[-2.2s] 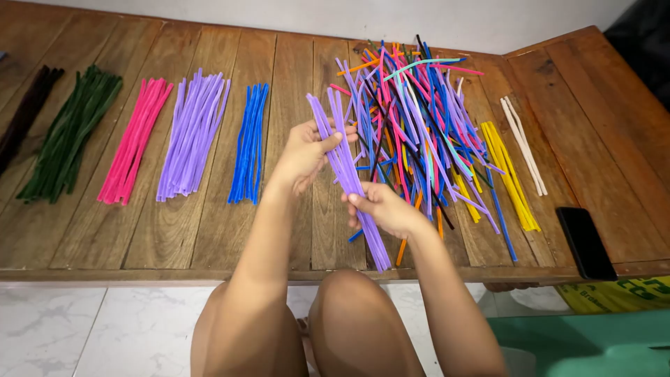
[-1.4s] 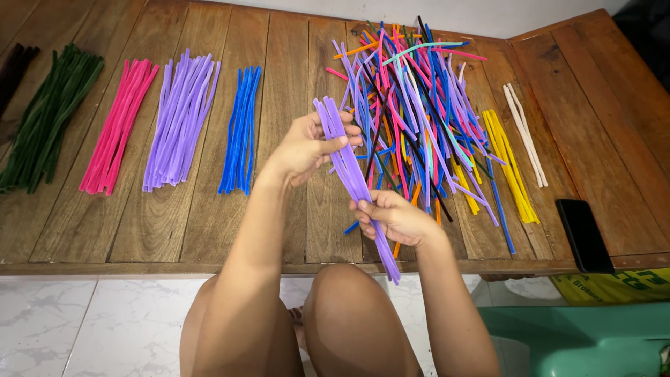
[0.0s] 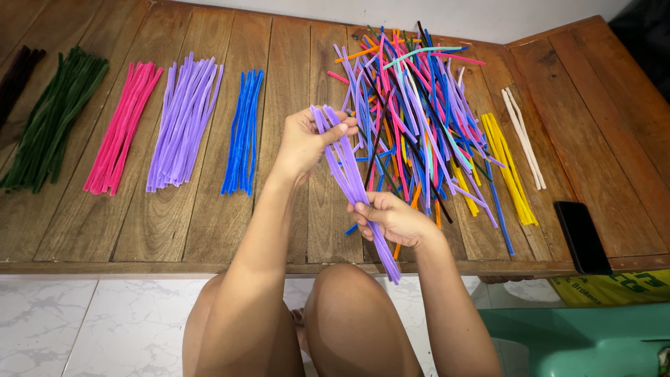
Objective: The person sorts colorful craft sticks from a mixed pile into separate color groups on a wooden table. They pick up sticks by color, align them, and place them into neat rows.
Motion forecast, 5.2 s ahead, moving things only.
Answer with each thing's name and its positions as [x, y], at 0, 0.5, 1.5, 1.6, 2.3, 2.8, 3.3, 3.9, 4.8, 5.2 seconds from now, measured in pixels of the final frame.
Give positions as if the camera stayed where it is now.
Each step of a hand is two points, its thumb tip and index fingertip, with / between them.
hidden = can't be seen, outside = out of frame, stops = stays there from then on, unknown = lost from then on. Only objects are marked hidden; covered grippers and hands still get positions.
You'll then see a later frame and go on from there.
bunch of lavender pipe cleaners: [357, 193] [359, 185] [358, 187] [361, 186] [363, 187] [364, 170] [360, 165] [330, 152] [181, 95] [184, 114]
left hand: [346, 126]/[345, 114] [343, 134]/[346, 123] [336, 116]/[340, 109] [334, 113]/[338, 105] [329, 109]/[339, 102] [356, 151]/[364, 143] [359, 150]/[361, 146] [337, 143]/[337, 138] [171, 135]/[167, 134] [159, 135]/[155, 133]
right hand: [358, 206]/[351, 212] [359, 198]/[353, 204] [359, 203]/[352, 207] [363, 200]/[355, 204] [362, 202]/[356, 207] [364, 189]/[353, 189] [360, 185]/[351, 183] [331, 184]/[325, 176] [170, 105]/[169, 107] [175, 109]/[184, 118]

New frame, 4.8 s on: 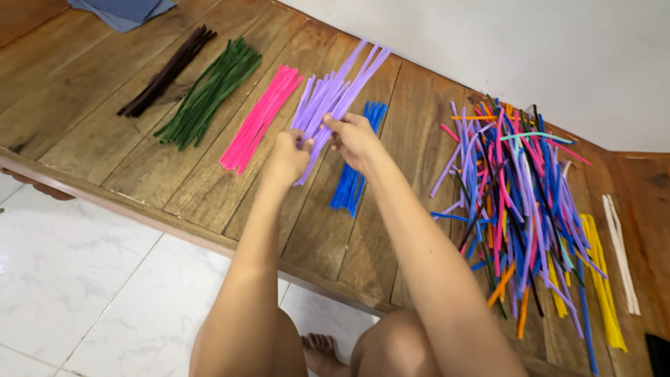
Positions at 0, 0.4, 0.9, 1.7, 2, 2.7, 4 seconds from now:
bunch of lavender pipe cleaners: [335, 113] [321, 126] [318, 128] hidden hidden hidden hidden
large bundle of lavender pipe cleaners: [316, 113] [316, 113] [313, 126] [316, 130] [316, 130] [321, 128] [331, 127]
single lavender pipe cleaner: hidden hidden hidden [329, 130] [339, 109] hidden hidden
left hand: [310, 141]/[305, 138] [298, 137]/[293, 133] [288, 141]/[288, 138] [286, 153]/[287, 144] [298, 152]/[293, 139] [305, 149]/[294, 127] [325, 169]/[318, 139]
right hand: [325, 118]/[322, 119] [315, 120]/[317, 129] [318, 126]/[317, 127] [325, 128]/[322, 123] [334, 115]/[336, 111] [317, 140]/[334, 123] [362, 150]/[367, 140]

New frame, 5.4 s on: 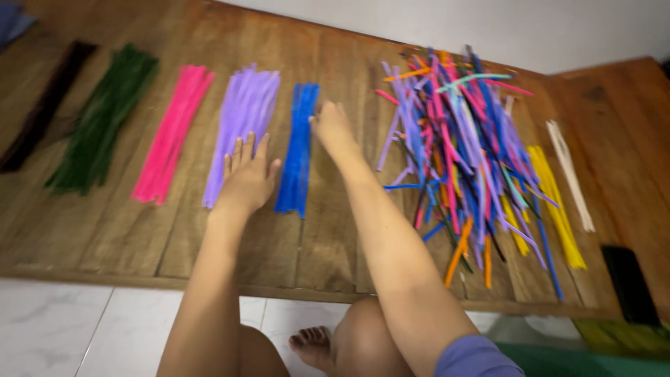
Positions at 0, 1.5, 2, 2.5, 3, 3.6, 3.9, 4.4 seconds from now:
light blue pipe cleaner: [543, 239] [543, 239] [543, 239] [543, 239] [543, 239] [543, 239] [536, 225] [616, 193]
left hand: [277, 162]/[263, 134] [414, 205]/[406, 194] [408, 204]/[404, 190] [405, 203]/[399, 192] [427, 201]/[426, 196] [436, 205]/[441, 200] stops
right hand: [311, 119]/[319, 109] [502, 174]/[505, 166] [454, 142]/[453, 135] [456, 144]/[464, 144] [433, 225]/[429, 227] [528, 233]/[531, 233] [527, 244]/[532, 245] [559, 244]/[558, 246]

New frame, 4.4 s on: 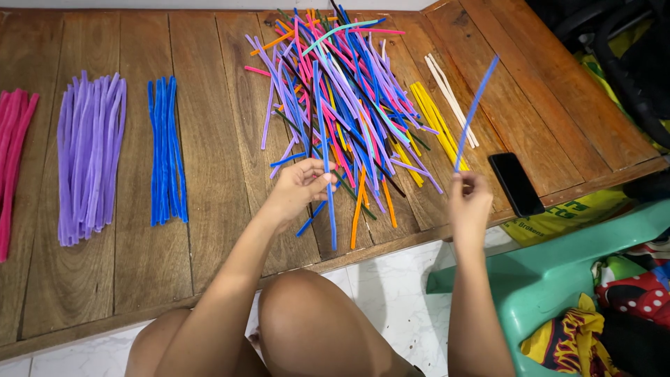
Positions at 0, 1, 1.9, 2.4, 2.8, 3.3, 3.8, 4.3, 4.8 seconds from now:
light blue pipe cleaner: [325, 157] [319, 159] [221, 155] [214, 147] [219, 151] [213, 151] stops
light blue pipe cleaner: [473, 113] [318, 161] [219, 155] [210, 148] [219, 151] stops
left hand: [330, 177]/[334, 170] [321, 171]/[324, 161] [191, 172]/[187, 166] [219, 183]/[211, 181] [222, 189]/[219, 185] [222, 183]/[223, 186] [223, 184]/[218, 181] [224, 186]/[217, 178] [247, 181]/[238, 168]
right hand: [454, 176]/[455, 178] [341, 208]/[339, 207] [221, 175]/[224, 183] [214, 168]/[218, 173] [221, 168]/[231, 158] [221, 176]/[225, 165] [223, 172]/[226, 172] [227, 173]/[229, 176] [296, 139]/[301, 128]

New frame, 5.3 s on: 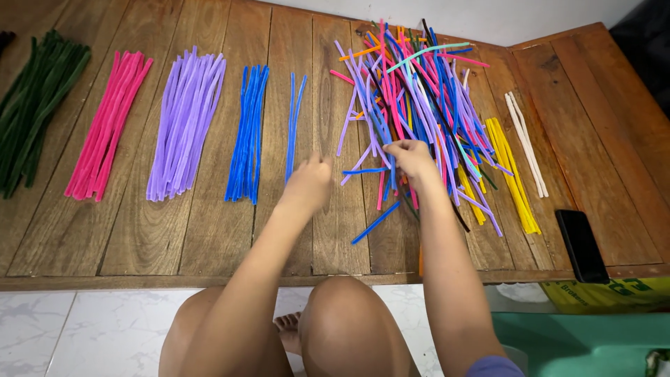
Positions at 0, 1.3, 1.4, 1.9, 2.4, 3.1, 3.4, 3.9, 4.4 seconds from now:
light blue pipe cleaner: [383, 131] [358, 128] [337, 119] [291, 140] stops
light blue pipe cleaner: [387, 131] [369, 133] [355, 127] [300, 139] stops
left hand: [326, 181]/[326, 164] [346, 179]/[343, 179] [325, 168]/[321, 164] [279, 168]/[275, 164] [281, 170]/[278, 167] [289, 169]/[285, 161] [288, 167]/[288, 163] [291, 170]/[287, 164] [292, 173]/[284, 162]
right hand: [386, 148]/[386, 151] [359, 157]/[352, 154] [346, 151]/[340, 146] [298, 150]/[304, 142] [298, 150]/[302, 142] [300, 154]/[305, 143] [299, 153]/[301, 143] [298, 152]/[302, 142] [298, 152]/[302, 148]

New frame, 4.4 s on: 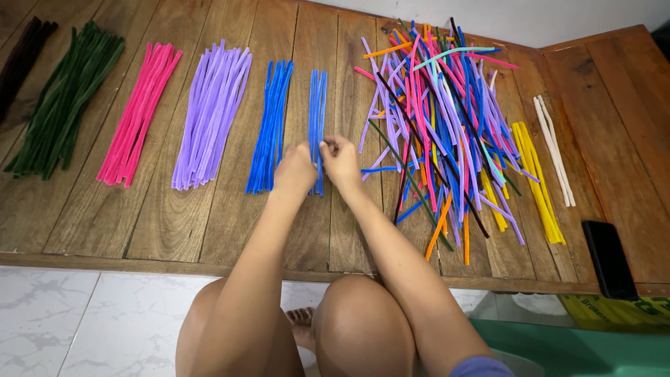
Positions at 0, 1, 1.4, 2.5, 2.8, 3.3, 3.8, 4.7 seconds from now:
dark brown pipe cleaner: hidden [439, 216] [508, 168] [543, 158] [543, 158] [543, 158] [543, 158] hidden
bent blue pipe cleaner: [394, 169] [408, 165] [413, 167] [439, 182] [431, 169] [405, 128] [407, 116] [422, 125]
straight blue pipe cleaner: [421, 204] [421, 204] [421, 204] [421, 204] [421, 204] [436, 205] [528, 162] [462, 129]
left hand: [315, 164]/[307, 153] [372, 183]/[374, 172] [386, 187]/[379, 188] [400, 211]/[397, 217] [411, 186]/[413, 200] [393, 174]/[399, 172] [392, 171]/[402, 168] [414, 185]/[422, 179]
right hand: [321, 144]/[324, 140] [426, 175]/[435, 165] [497, 141]/[509, 133] [449, 180]/[440, 174] [456, 158]/[446, 149] [416, 210]/[414, 201] [513, 163]/[518, 159] [484, 98]/[479, 87]

